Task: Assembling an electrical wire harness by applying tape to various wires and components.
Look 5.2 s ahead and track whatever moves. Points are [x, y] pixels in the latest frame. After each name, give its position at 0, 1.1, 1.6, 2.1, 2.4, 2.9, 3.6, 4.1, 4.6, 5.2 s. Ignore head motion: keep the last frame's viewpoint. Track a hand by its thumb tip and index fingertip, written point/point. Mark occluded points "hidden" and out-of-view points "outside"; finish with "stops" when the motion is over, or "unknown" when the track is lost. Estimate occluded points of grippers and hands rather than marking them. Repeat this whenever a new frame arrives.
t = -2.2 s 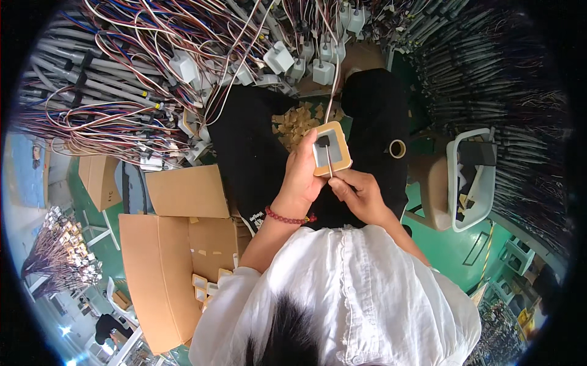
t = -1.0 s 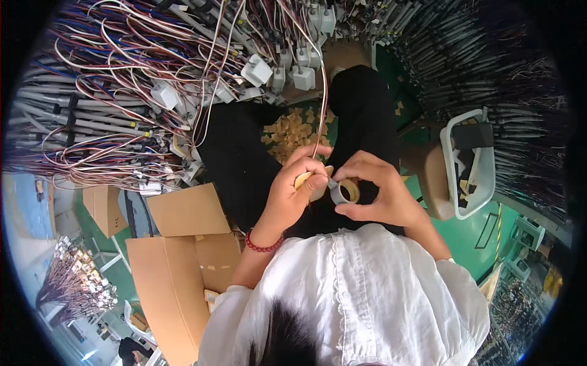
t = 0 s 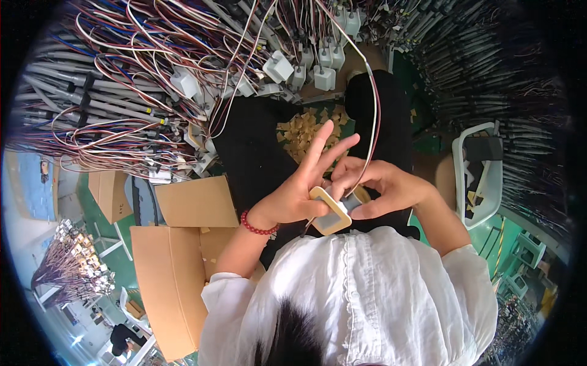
white square cover with tan rim and attached wires: [329, 210] [321, 190] [321, 173] [317, 207] [310, 206] [315, 183] [311, 211] [310, 200] [308, 215] [307, 213]
roll of gray tape: [358, 198] [362, 197] [330, 147] [349, 184] [359, 203] [352, 191] [335, 184] [346, 193] [330, 183] [333, 177]
left hand: [337, 209]/[329, 124] [312, 183]/[308, 190] [315, 178]/[311, 183] [323, 202]/[308, 197] [323, 197]/[306, 197] [315, 192]/[309, 199] [308, 202]/[298, 204] [303, 196]/[295, 199] [307, 203]/[295, 210] [314, 206]/[320, 191]
right hand: [358, 220]/[335, 198] [369, 206]/[346, 190] [374, 154]/[343, 178] [356, 205]/[333, 158] [361, 222]/[344, 194] [358, 182]/[343, 195] [347, 204]/[323, 170] [356, 194]/[334, 196] [341, 205]/[321, 172] [340, 199]/[319, 164]

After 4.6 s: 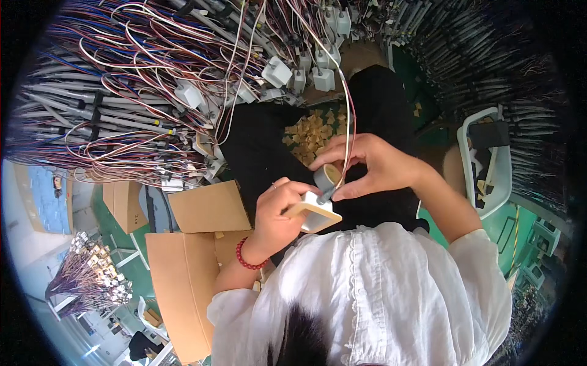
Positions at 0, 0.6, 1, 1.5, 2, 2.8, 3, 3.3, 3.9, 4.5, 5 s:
white square cover with tan rim and attached wires: [314, 212] [314, 210] [319, 197] [324, 201] [295, 120] [313, 103] [318, 98] [325, 92] stops
roll of gray tape: [328, 178] [331, 172] [346, 184] hidden hidden hidden hidden [393, 159] [395, 160] [399, 160] hidden
white square cover with tan rim: hidden hidden hidden hidden [245, 286] [270, 264] [247, 266] [211, 268] [394, 161] [336, 182] [276, 193]
red and white wire strand with black terminals: hidden hidden hidden hidden hidden hidden hidden hidden hidden [239, 55] [243, 68]
left hand: [310, 200]/[298, 206] [318, 202]/[323, 188] [303, 193]/[317, 180] [326, 201]/[332, 185] [293, 143]/[287, 137] [270, 260]/[261, 260] [277, 264]/[265, 259] [207, 272]/[204, 264] [367, 199]/[347, 134] [334, 187]/[342, 155] [281, 191]/[281, 172]
right hand: [342, 199]/[320, 168] [341, 193]/[319, 161] [351, 186]/[331, 162] [343, 186]/[325, 169] [417, 188]/[423, 194] [396, 149]/[396, 138] [392, 161]/[388, 144] [388, 170]/[395, 140] [393, 164]/[393, 137] [345, 197]/[343, 171] [246, 81]/[245, 89]

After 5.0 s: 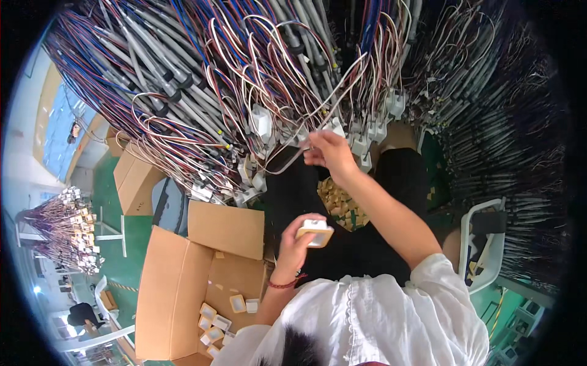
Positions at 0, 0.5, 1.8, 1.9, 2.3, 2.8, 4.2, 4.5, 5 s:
white square cover with tan rim: [315, 233] [334, 242] [351, 245] [352, 245] [353, 247] [355, 247] [361, 233] [357, 236] [405, 152]
red and white wire strand with black terminals: [321, 124] [387, 135] [449, 187] [448, 187] [445, 183] [446, 187] [433, 194] [431, 191] [378, 196]
left hand: [315, 233]/[318, 218] [339, 237]/[345, 229] [348, 241]/[351, 227] [350, 243]/[352, 227] [349, 248]/[355, 229] [348, 248]/[358, 231] [356, 232]/[360, 224] [352, 236]/[355, 231] [340, 228]/[340, 226]
right hand: [314, 133]/[309, 139] [395, 136]/[381, 129] [371, 229]/[370, 224] [370, 231]/[369, 225] [370, 236]/[368, 231] [371, 233]/[371, 228] [371, 226]/[368, 223] [364, 233]/[362, 226] [418, 175]/[409, 162]

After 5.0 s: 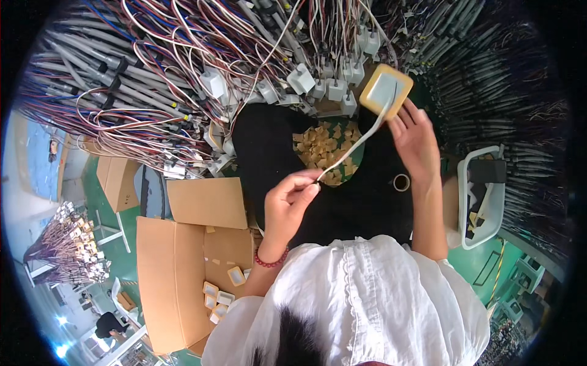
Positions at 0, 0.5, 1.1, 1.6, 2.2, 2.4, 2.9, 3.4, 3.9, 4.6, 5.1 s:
white square cover with tan rim: [385, 91] [358, 91] [372, 93] [370, 93] [367, 92] [352, 94] [359, 98] [369, 101] [343, 103] [350, 103] [359, 108]
red and white wire strand with black terminals: [356, 146] [369, 145] [380, 147] [378, 147] [375, 146] [367, 148] [372, 151] [378, 154] [332, 162] [337, 153] [351, 153]
left hand: [317, 188]/[317, 185] [327, 191]/[325, 184] [321, 190]/[327, 187] [322, 191]/[326, 188] [308, 188]/[327, 163] [280, 174]/[346, 158] [277, 174]/[349, 161] [320, 201]/[344, 168] [286, 215]/[309, 182] [297, 203]/[276, 160] [329, 189]/[326, 188]
right hand: [404, 118]/[393, 104] [346, 174]/[338, 171] [347, 176]/[341, 171] [349, 176]/[344, 173] [348, 178]/[345, 177] [339, 181]/[336, 181] [338, 187]/[338, 187] [335, 190]/[340, 178] [328, 180]/[320, 170] [330, 190]/[336, 185] [347, 198]/[352, 193]

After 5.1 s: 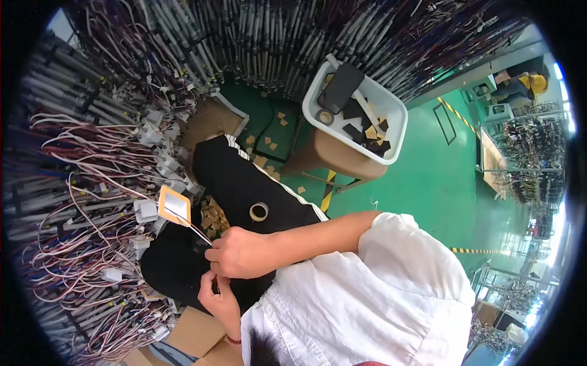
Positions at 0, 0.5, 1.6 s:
black foam tape piece: hidden [349, 129] [225, 257]
left hand: [220, 272]/[220, 271] [209, 262]/[212, 257] [216, 268]/[219, 261]
right hand: [229, 272]/[229, 265] [352, 138]/[355, 128] [234, 262]/[220, 248]

